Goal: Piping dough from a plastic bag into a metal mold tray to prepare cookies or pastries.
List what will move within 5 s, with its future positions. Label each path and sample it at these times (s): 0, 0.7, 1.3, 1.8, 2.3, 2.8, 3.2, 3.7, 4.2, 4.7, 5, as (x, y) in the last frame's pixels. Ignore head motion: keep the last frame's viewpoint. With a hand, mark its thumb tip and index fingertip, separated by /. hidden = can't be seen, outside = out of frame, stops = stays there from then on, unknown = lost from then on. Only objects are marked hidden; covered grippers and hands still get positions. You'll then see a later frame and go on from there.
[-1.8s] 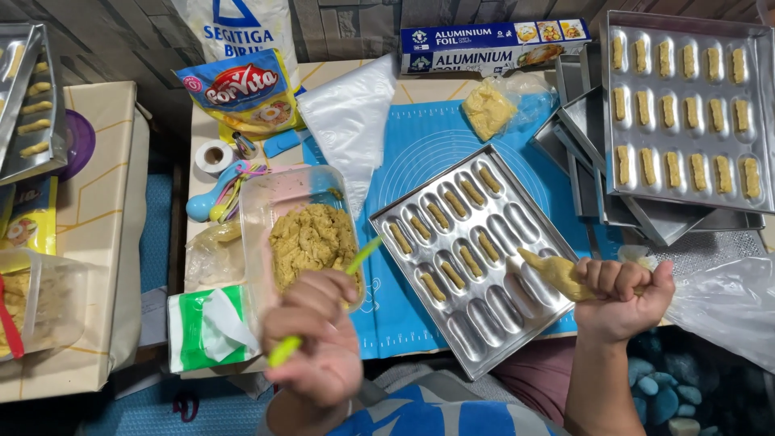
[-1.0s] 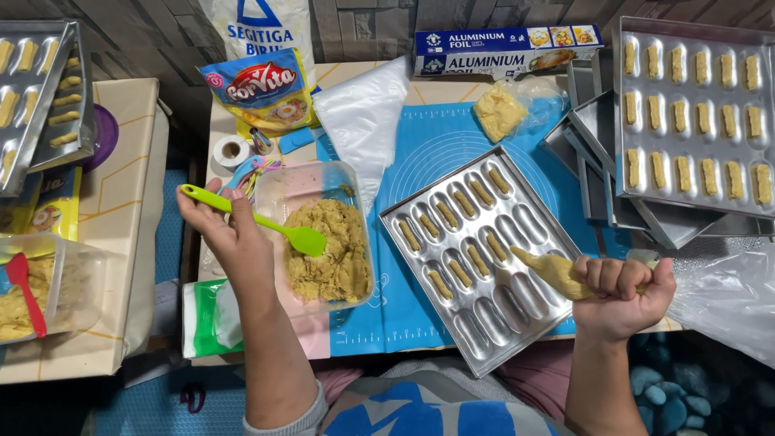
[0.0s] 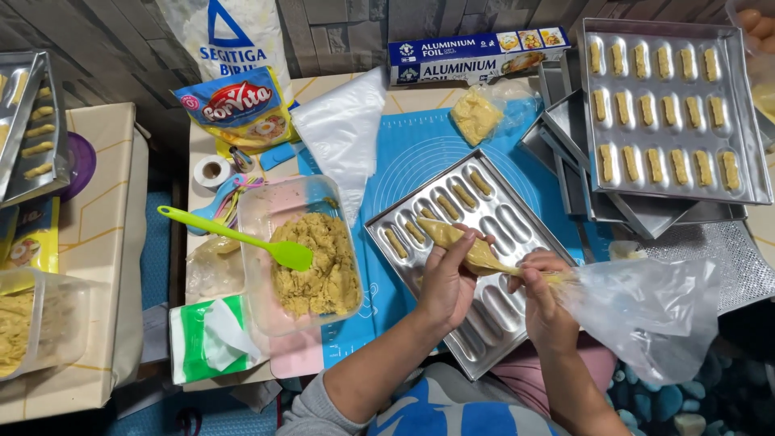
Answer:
plastic piping bag filled with dough: (487, 257) (468, 256) (484, 256) (497, 261) (494, 261) (495, 259) (487, 253) (476, 263) (458, 252) (473, 255) (459, 248)
left hand: (473, 233)/(467, 228) (454, 223)/(447, 229) (471, 243)/(458, 228) (452, 244)/(447, 238) (452, 246)/(440, 241) (465, 252)/(438, 229) (461, 247)/(433, 227) (467, 226)/(453, 229) (426, 217)/(426, 224) (451, 223)/(447, 228) (427, 217)/(433, 222)
right hand: (527, 271)/(527, 266) (488, 267)/(499, 267) (508, 270)/(516, 261) (522, 268)/(547, 267) (538, 263)/(532, 258) (540, 263)/(538, 256) (522, 260)/(526, 251) (472, 274)/(487, 272) (487, 268)/(476, 270) (468, 265)/(479, 263) (507, 253)/(497, 254)

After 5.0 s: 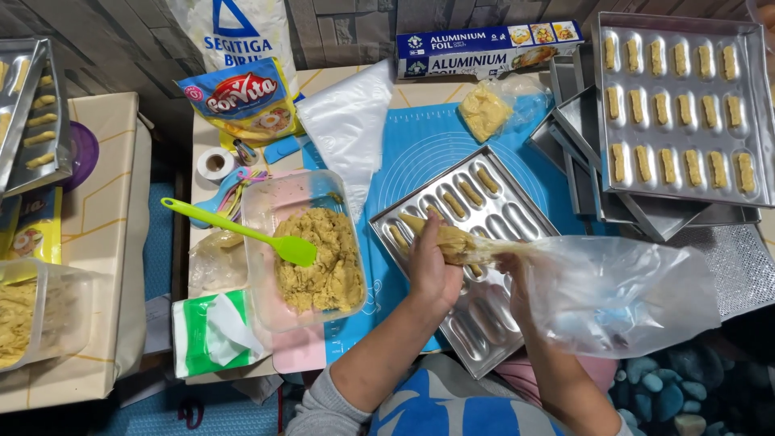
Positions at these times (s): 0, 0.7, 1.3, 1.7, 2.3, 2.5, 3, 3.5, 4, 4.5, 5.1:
plastic piping bag filled with dough: (465, 247) (483, 235) (499, 238) (482, 236) (471, 234) (487, 239) (484, 240) (474, 243) (476, 246) (466, 244) (464, 242)
left hand: (434, 215)/(439, 221) (477, 216)/(461, 212) (482, 234)/(466, 212) (477, 234)/(461, 217) (457, 225)/(447, 218) (476, 232)/(460, 216) (472, 229)/(456, 216) (454, 225)/(448, 219) (456, 221)/(452, 223) (451, 219)/(444, 219) (442, 215)/(446, 223)
right hand: (513, 253)/(503, 253) (497, 249)/(510, 241) (525, 230)/(524, 229) (504, 226)/(511, 219) (499, 244)/(517, 218) (484, 237)/(496, 245) (512, 246)/(511, 256) (514, 238)/(510, 236) (482, 253)/(479, 245) (484, 245)/(495, 244) (511, 238)/(520, 249)

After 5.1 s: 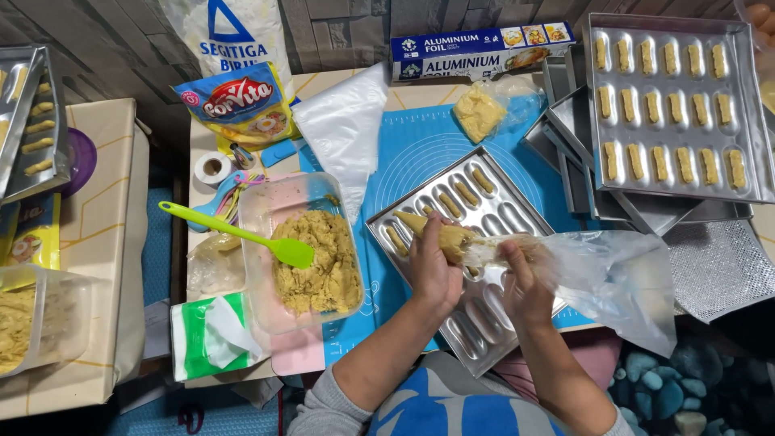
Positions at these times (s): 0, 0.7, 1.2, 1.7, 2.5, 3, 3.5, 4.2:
plastic piping bag filled with dough: (458, 242) (479, 256) (527, 267) (547, 259) (539, 250) (540, 251) (544, 258) (552, 269)
left hand: (435, 215)/(439, 223) (459, 233)/(458, 239) (524, 235)/(525, 244) (544, 219)/(552, 241) (535, 218)/(540, 236) (534, 223)/(543, 238) (537, 230)/(547, 243) (542, 242)/(554, 255)
right hand: (504, 237)/(514, 248) (475, 284)/(481, 255) (606, 261)/(565, 282) (622, 242)/(586, 273) (612, 232)/(575, 259) (611, 235)/(575, 262) (617, 241)/(581, 268) (627, 257)/(590, 283)

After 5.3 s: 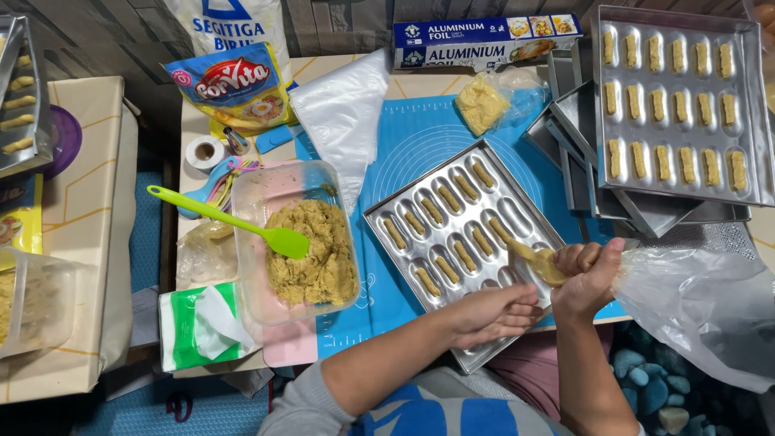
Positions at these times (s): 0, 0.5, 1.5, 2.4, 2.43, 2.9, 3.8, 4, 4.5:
green silicone spatula: (236, 222) (236, 222) (244, 220) (502, 218) (502, 218) (485, 227) (253, 268) stops
plastic piping bag filled with dough: (547, 265) (544, 266) (544, 266) (543, 269) (544, 269) (553, 271) (560, 267) (559, 255) (563, 247)
left hand: (532, 279)/(537, 301) (158, 203)/(47, 243) (225, 206)/(229, 187) (507, 212)/(518, 202) (508, 213)/(519, 202) (488, 234)/(496, 215) (222, 276)/(136, 281) (322, 284)/(311, 295) (563, 215)/(568, 219)
right hand: (623, 245)/(590, 279) (616, 243)/(587, 278) (615, 244)/(584, 280) (612, 250)/(582, 283) (612, 250)/(582, 283) (631, 254)/(598, 286) (644, 253)/(607, 284) (644, 241)/(610, 273) (661, 232)/(610, 265)

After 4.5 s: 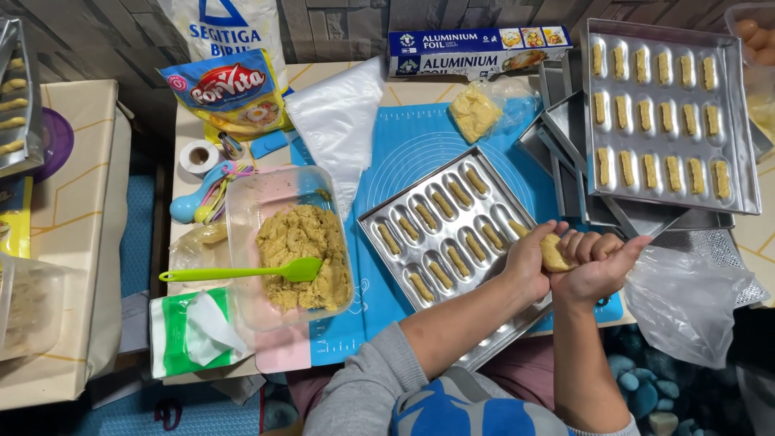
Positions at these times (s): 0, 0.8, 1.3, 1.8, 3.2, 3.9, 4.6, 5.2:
green silicone spatula: (248, 272) (248, 272) (248, 272) (248, 272) (248, 272) (268, 281) (511, 223) (506, 230)
plastic piping bag filled with dough: (555, 253) (545, 238) (545, 239) (551, 247) (548, 257) (549, 260) (549, 261) (561, 267)
left hand: (554, 222)/(560, 226) (540, 211)/(543, 221) (540, 218)/(540, 225) (548, 231)/(545, 234) (122, 339)/(25, 367) (219, 307)/(219, 300) (510, 210)/(523, 203) (500, 239)/(510, 220)
right hand: (649, 239)/(600, 271) (622, 216)/(584, 246) (619, 215)/(583, 247) (627, 225)/(589, 257) (626, 241)/(590, 270) (625, 242)/(592, 273) (625, 246)/(587, 276) (642, 255)/(602, 283)

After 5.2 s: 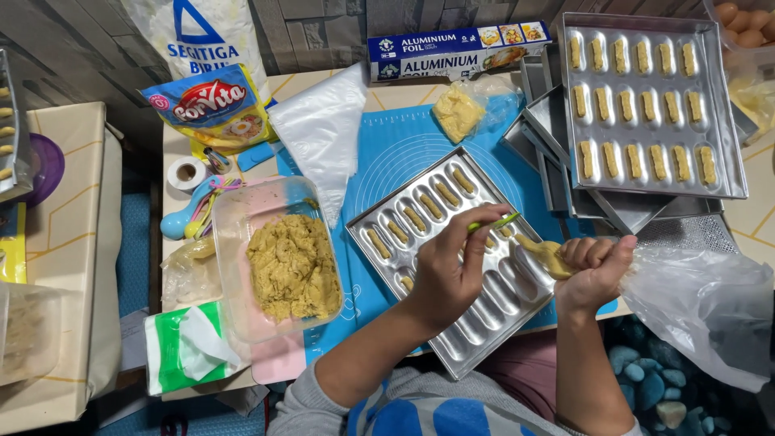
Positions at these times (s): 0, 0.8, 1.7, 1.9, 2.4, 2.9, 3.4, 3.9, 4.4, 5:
green silicone spatula: (494, 224) (242, 291) (295, 259) stops
plastic piping bag filled with dough: (553, 258) (561, 267) (535, 271) (538, 271) (278, 207) (192, 238) (194, 241) (199, 243) stops
metal cookie mold tray: (457, 260) (457, 260) (457, 260) (457, 260) (457, 260) (457, 259) (474, 253) (553, 221) (494, 240) (474, 250)
left hand: (485, 232)/(493, 214) (193, 275)/(173, 258) (514, 313)/(511, 249) (528, 300)/(527, 249) (329, 232)/(306, 203) (222, 235)/(194, 227) (229, 237)/(202, 226) stops
right hand: (632, 241)/(596, 271) (658, 251)/(620, 286) (594, 237)/(534, 264) (588, 233)/(527, 258) (523, 216)/(524, 202) (417, 183)/(414, 175) (433, 174)/(430, 169) (657, 157)/(652, 146) (568, 282)/(569, 267) (532, 297)/(539, 276)

